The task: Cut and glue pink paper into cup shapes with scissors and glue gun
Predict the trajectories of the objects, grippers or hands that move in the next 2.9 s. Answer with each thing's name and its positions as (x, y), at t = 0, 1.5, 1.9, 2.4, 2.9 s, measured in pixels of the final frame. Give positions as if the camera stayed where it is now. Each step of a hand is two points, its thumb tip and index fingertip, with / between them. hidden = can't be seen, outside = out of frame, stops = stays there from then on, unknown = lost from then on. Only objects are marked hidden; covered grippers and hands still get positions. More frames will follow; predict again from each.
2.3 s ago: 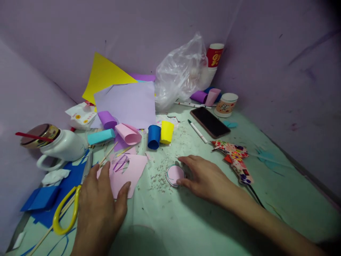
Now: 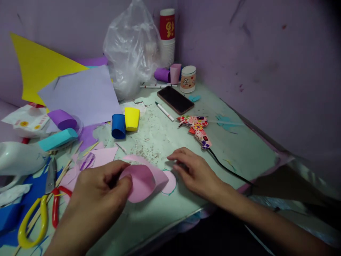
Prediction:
rolled pink paper cone: (143, 181) (158, 167) (148, 163) (146, 170) (141, 165)
left hand: (130, 174)/(129, 188) (154, 194)/(143, 158) (141, 172)/(141, 162) (134, 166)/(138, 169) (128, 162)/(131, 175)
right hand: (175, 166)/(166, 161) (145, 186)/(145, 127) (136, 162)/(135, 153) (137, 158)/(134, 161) (130, 161)/(135, 168)

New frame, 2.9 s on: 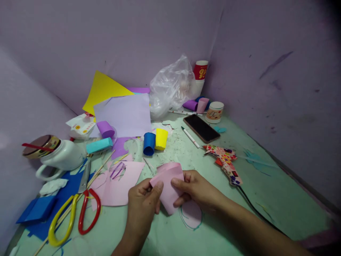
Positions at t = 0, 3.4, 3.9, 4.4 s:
rolled pink paper cone: (169, 186) (177, 181) (178, 177) (177, 180)
red and yellow scissors: (80, 196) (133, 204) (132, 204) (134, 202)
left hand: (162, 180)/(161, 194) (126, 206)/(142, 182) (138, 202)/(138, 185) (142, 204)/(140, 187)
right hand: (169, 181)/(166, 188) (182, 175)/(180, 188) (184, 171)/(179, 182) (182, 175)/(174, 183)

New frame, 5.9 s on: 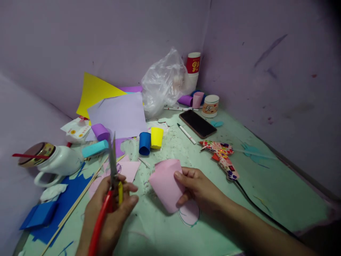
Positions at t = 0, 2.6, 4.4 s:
rolled pink paper cone: (168, 185) (171, 191) (171, 191)
red and yellow scissors: (112, 188) (137, 201) (141, 201)
left hand: (138, 190)/(130, 180) (128, 211)/(141, 189) (132, 213)/(145, 192)
right hand: (171, 173)/(166, 180) (169, 195)/(163, 192) (169, 198)/(160, 193)

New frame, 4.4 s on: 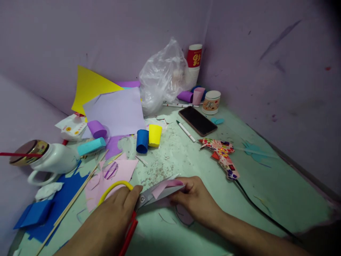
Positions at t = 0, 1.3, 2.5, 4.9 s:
rolled pink paper cone: (168, 192) (168, 184) (164, 193) (172, 188)
red and yellow scissors: (137, 201) (123, 191) (126, 191) hidden
left hand: (128, 213)/(142, 191) (127, 191)/(131, 182) (149, 185)/(138, 175) unknown
right hand: (166, 199)/(157, 194) (168, 185)/(164, 185) (161, 192)/(167, 187) (166, 198)/(162, 190)

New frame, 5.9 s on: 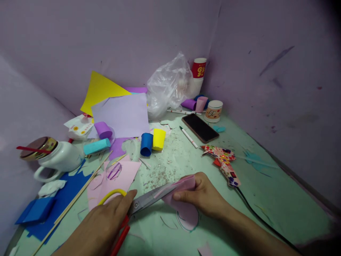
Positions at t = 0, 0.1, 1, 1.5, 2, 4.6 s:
rolled pink paper cone: (177, 191) (177, 191) (177, 196) (174, 200) (175, 200) (164, 191)
red and yellow scissors: (132, 208) (133, 207) (138, 206) (142, 208) (144, 211) (98, 183)
left hand: (117, 214)/(136, 195) (118, 217)/(137, 194) (125, 213)/(142, 194) (125, 218)/(142, 196) (127, 220)/(146, 197) (169, 207)/(158, 169)
right hand: (171, 198)/(171, 197) (169, 200)/(169, 198) (166, 206)/(162, 202) (162, 209)/(158, 206) (168, 207)/(159, 211) (169, 234)/(158, 169)

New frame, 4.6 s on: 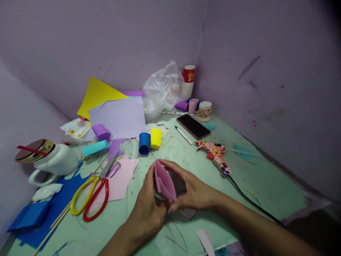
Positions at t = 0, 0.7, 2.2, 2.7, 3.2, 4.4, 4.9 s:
rolled pink paper cone: (164, 182) (168, 177) (210, 175) (206, 182) (213, 172) hidden (207, 205)
tapered pink paper scrap: (206, 242) (206, 242) (183, 234) hidden hidden hidden hidden
left hand: (169, 198)/(157, 164) (176, 187)/(169, 172) (172, 248)/(174, 232) outside (164, 197)/(171, 191) (182, 216)/(188, 196) (183, 212)/(189, 195)
right hand: (170, 217)/(157, 162) (171, 202)/(165, 158) (214, 182)/(214, 164) (209, 191)/(207, 169) (208, 188)/(209, 166) unknown

